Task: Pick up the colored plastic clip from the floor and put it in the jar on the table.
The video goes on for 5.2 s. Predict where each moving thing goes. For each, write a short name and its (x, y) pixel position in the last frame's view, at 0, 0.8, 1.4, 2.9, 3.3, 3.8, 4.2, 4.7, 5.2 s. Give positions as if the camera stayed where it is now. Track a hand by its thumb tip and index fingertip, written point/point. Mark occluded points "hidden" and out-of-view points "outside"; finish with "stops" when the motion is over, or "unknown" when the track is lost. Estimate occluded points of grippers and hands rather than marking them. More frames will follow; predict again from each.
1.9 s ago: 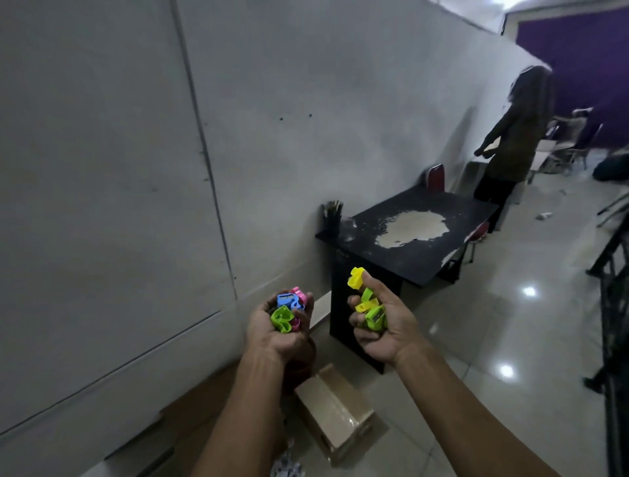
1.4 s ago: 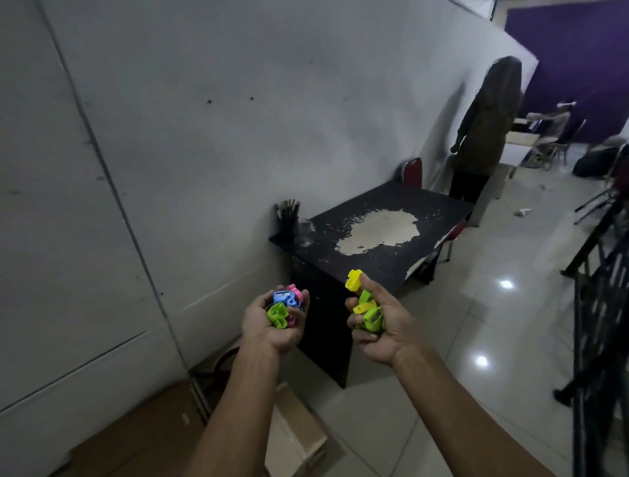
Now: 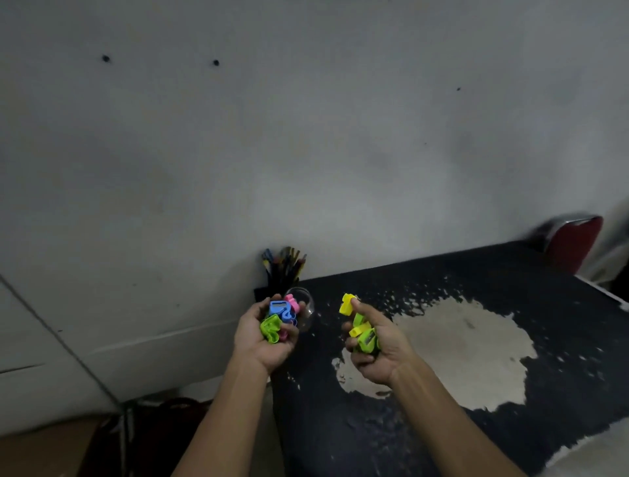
bunch of blue, pink and green plastic clips: (279, 319) (249, 289) (241, 285) (256, 285) (271, 287) (282, 287) (269, 292) (280, 289) (287, 287)
bunch of yellow and green plastic clips: (359, 326) (295, 288) (285, 282) (291, 295) stops
left hand: (277, 300)/(288, 295) (246, 273)/(254, 267) (238, 267)/(245, 263) (251, 267)/(261, 263) (266, 268)/(276, 264) (282, 267)/(292, 263) (265, 271)/(277, 267) (280, 268)/(291, 266) (285, 266)/(293, 265)
right hand: (346, 303)/(344, 315) (290, 292)/(300, 290) (277, 281)/(285, 284) (284, 299)/(289, 291) (288, 270)/(288, 263) (295, 270)/(299, 262) (298, 298)/(301, 288) (273, 283)/(273, 263) (277, 290)/(275, 275)

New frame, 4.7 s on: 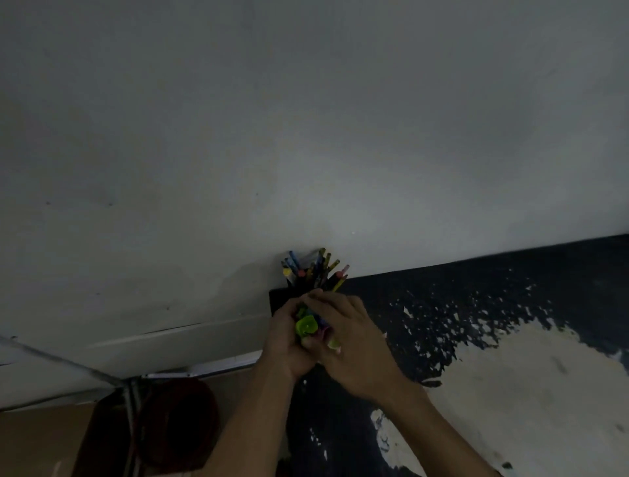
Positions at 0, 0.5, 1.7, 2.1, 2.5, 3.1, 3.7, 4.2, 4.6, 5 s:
bunch of blue, pink and green plastic clips: (310, 324) (321, 326) (303, 308) (311, 312) (325, 312) (327, 317) (342, 328) stops
left hand: (312, 297)/(330, 296) (322, 297)/(334, 297) (294, 289)/(303, 284) (304, 290)/(314, 289) (325, 289)/(332, 290) (324, 295)/(333, 296) (335, 287)/(343, 292) (363, 326)/(359, 320) (351, 323)/(350, 320) (321, 400)/(315, 381)
right hand: (303, 337)/(303, 295) (307, 346)/(304, 317) (347, 333)/(332, 316) (332, 322)/(338, 299) (327, 320)/(334, 293) (337, 322)/(332, 304) (344, 339)/(343, 316) (358, 351)/(350, 320) (347, 360)/(360, 321) (347, 418)/(360, 364)

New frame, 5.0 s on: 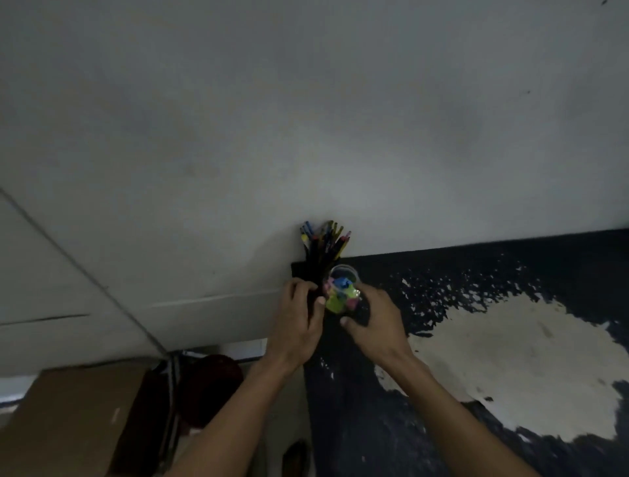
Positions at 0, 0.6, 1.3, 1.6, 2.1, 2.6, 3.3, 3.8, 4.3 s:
left hand: (321, 295)/(319, 288) outside unknown
right hand: (342, 319)/(352, 284) outside unknown

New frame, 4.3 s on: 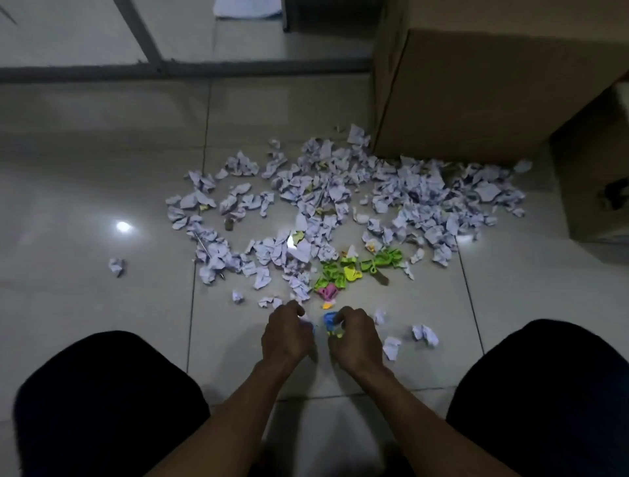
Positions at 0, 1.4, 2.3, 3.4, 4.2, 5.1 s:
bunch of mostly green clips with blue and pink ones: (328, 292) (331, 302) (329, 293) (302, 291) (323, 278) (308, 283)
bunch of green clips with yellow ones: (371, 265) (371, 265) (371, 265) (371, 265) (384, 292) (373, 261)
left hand: (308, 322)/(304, 314) (343, 327)/(321, 308) (327, 291)/(320, 297) (304, 263)/(307, 287) (325, 288)/(317, 282) (313, 274)/(323, 277)
right hand: (333, 336)/(334, 320) (384, 364)/(380, 349) (357, 325)/(366, 325) (331, 292)/(342, 269) (373, 295)/(378, 277) (346, 268)/(357, 255)

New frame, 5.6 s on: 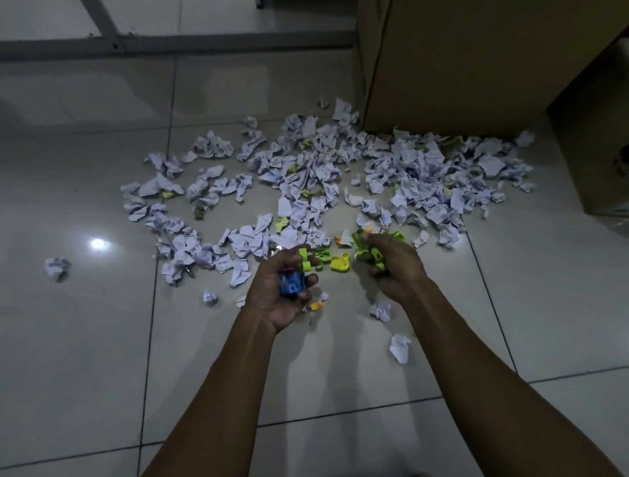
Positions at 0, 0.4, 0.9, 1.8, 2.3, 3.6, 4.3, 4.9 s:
bunch of mostly green clips with blue and pink ones: (294, 275) (311, 278) (315, 273) (325, 263) (335, 272) (331, 265) stops
bunch of green clips with yellow ones: (370, 253) (385, 277) (370, 259) (395, 262) (415, 274) (348, 272) (386, 239) (392, 252)
left hand: (306, 261)/(315, 249) (329, 250)/(321, 257) (326, 258)/(327, 238) (328, 234)/(336, 254) (337, 241)/(348, 257) (326, 240)/(352, 246) (334, 241)/(359, 246) (329, 243)/(354, 240)
right hand: (359, 240)/(363, 240) (370, 261)/(373, 256) (352, 263)/(356, 258) (399, 249)/(376, 244) (403, 251)/(409, 258) (328, 288)/(318, 252) (374, 248)/(388, 223) (365, 264)/(370, 237)

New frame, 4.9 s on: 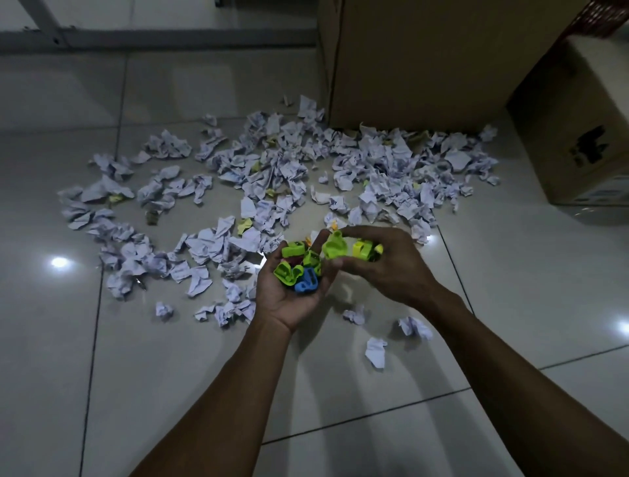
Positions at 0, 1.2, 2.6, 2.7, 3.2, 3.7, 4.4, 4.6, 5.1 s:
bunch of mostly green clips with blue and pink ones: (299, 268) (283, 269) (318, 202) (327, 168) hidden hidden hidden hidden hidden
bunch of green clips with yellow ones: (362, 249) (369, 229) (396, 164) (409, 142) hidden hidden hidden hidden hidden
left hand: (295, 243)/(321, 238) (272, 244)/(290, 247) (307, 170)/(344, 170) (313, 135)/(352, 134) unknown
right hand: (332, 262)/(337, 234) (347, 235)/(362, 220) (367, 136)/(366, 136) (385, 103)/(383, 101) unknown

